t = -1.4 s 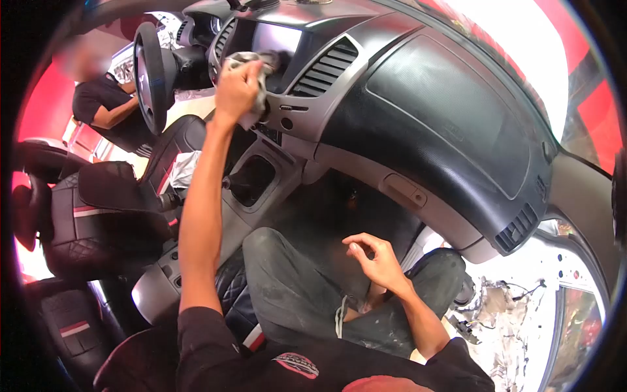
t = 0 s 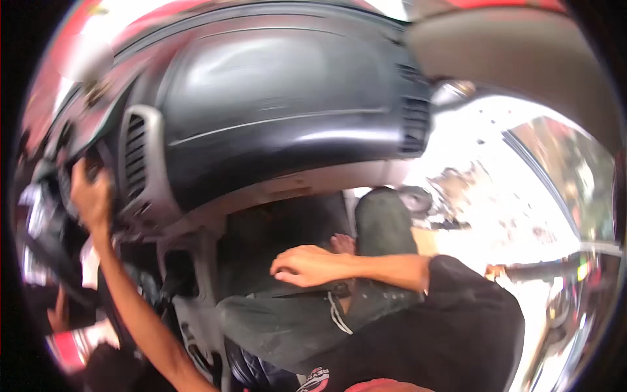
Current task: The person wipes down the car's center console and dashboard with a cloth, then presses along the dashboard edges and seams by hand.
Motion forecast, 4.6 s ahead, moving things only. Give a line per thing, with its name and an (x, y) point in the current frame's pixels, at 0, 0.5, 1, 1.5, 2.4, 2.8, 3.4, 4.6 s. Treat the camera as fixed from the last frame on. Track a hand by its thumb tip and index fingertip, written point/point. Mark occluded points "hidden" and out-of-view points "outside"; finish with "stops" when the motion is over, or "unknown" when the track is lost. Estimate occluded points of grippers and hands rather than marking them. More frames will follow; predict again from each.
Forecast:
grey wiping cloth: (91, 169) (99, 181) (134, 137) (136, 106) (174, 157) (241, 150) (312, 151) (399, 132)
left hand: (95, 171)/(85, 160) (101, 175)/(93, 175) (139, 148)/(132, 131) (139, 109)/(127, 100) (191, 161)/(174, 148) (238, 155)/(223, 141) (291, 161)/(279, 144) (382, 139)/(385, 115)
right hand: (281, 277)/(278, 273) (284, 276)/(281, 271) (285, 279)/(280, 272) (290, 277)/(283, 269) (295, 280)/(287, 272) (300, 290)/(293, 278) (317, 274)/(310, 269) (555, 220)/(562, 219)

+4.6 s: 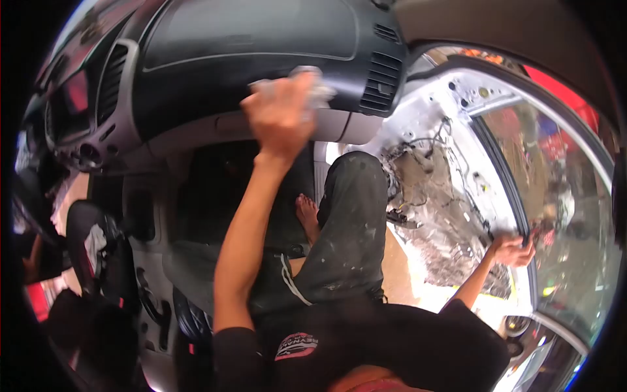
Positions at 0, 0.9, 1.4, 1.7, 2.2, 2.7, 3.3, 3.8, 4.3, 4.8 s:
grey wiping cloth: (312, 91) (143, 85) (204, 161) (181, 214) (164, 216) (119, 288) (116, 341) (118, 326) stops
white car door with stripped inner panel: (485, 186) (477, 180) (481, 180) (484, 187) (490, 164) (445, 207) (416, 212) stops
left hand: (292, 98)/(293, 71) (159, 84)/(144, 75) (204, 166)/(197, 151) (185, 202)/(184, 199) (149, 199)/(158, 199) (107, 283)/(101, 268) (108, 339)/(89, 321) (121, 321)/(88, 310) (125, 315)/(90, 305) (126, 318)/(91, 308)
right hand: (523, 237)/(532, 238) (527, 231)/(536, 229) (529, 228)/(539, 229) (528, 221)/(540, 225) (527, 201)/(542, 205) (492, 165)/(471, 125) (172, 135)/(143, 110) (208, 221)/(146, 141) (204, 216)/(138, 150) (201, 216)/(147, 149)

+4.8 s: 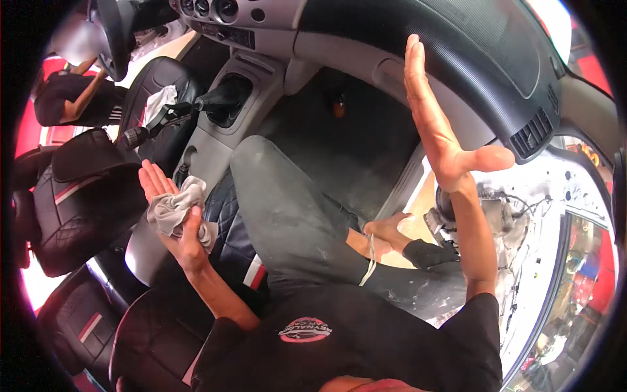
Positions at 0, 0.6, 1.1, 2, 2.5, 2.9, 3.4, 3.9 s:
grey wiping cloth: (182, 211) (247, 162) (321, 157) outside outside (535, 27) outside outside
left hand: (197, 207)/(142, 168) (255, 154)/(246, 122) (333, 149)/(331, 138) outside outside (531, 27)/(525, 23) (504, 9)/outside (400, 9)/outside
right hand: (509, 180)/(413, 52) (383, 162)/(370, 146) (380, 132)/(410, 146) (500, 195)/(505, 199) (445, 196)/(444, 197) (424, 195)/(423, 193) (406, 187)/(405, 185) (415, 189)/(414, 187)

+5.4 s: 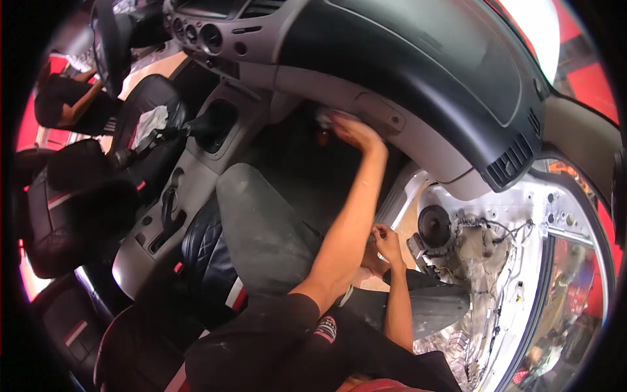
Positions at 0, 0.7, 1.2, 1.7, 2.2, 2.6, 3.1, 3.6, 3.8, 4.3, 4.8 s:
grey wiping cloth: (326, 120) (290, 80) (351, 127) (335, 8) (453, 54) (396, 9) (353, 65) (332, 19) (313, 46) outside (315, 3)
left hand: (330, 114)/(332, 108) (304, 78)/(267, 70) (349, 117)/(324, 86) (342, 22)/outside (435, 50)/(446, 30) (398, 26)/outside (342, 61)/(351, 28) (314, 32)/outside (304, 43)/(316, 15) outside (298, 6)/outside
right hand: (374, 228)/(374, 227) (368, 233)/(368, 234) (366, 234)/(366, 234) (365, 235)/(367, 233) (364, 232)/(365, 230) (365, 232)/(366, 230) (362, 236)/(364, 232) (359, 236)/(360, 235) (362, 233)/(362, 233) stops

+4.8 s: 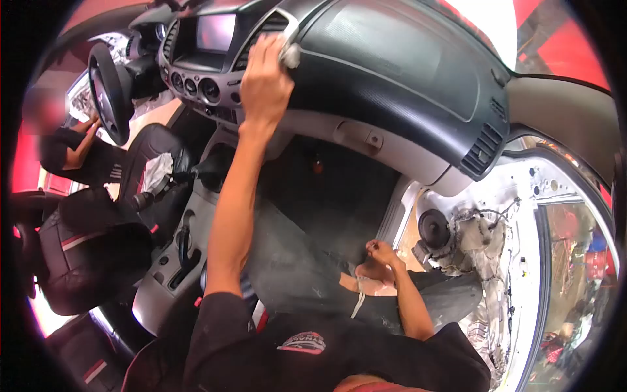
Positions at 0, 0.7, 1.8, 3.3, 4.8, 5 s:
grey wiping cloth: (290, 54) (277, 23) (275, 26) (263, 21) (275, 34) (274, 33)
left hand: (277, 58)/(282, 38) (272, 25)/(279, 18) (282, 24)/(279, 21) (257, 19)/(266, 11) (267, 35)/(283, 25) (267, 36)/(283, 26)

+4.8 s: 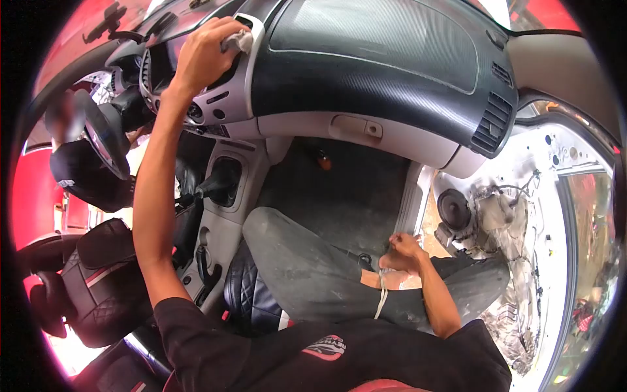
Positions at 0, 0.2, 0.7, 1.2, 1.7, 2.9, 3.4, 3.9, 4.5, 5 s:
left hand: (232, 44)/(245, 30) (232, 45)/(245, 32) (229, 49)/(247, 33) (231, 48)/(250, 32) (236, 45)/(250, 33) (242, 43)/(231, 33) unknown

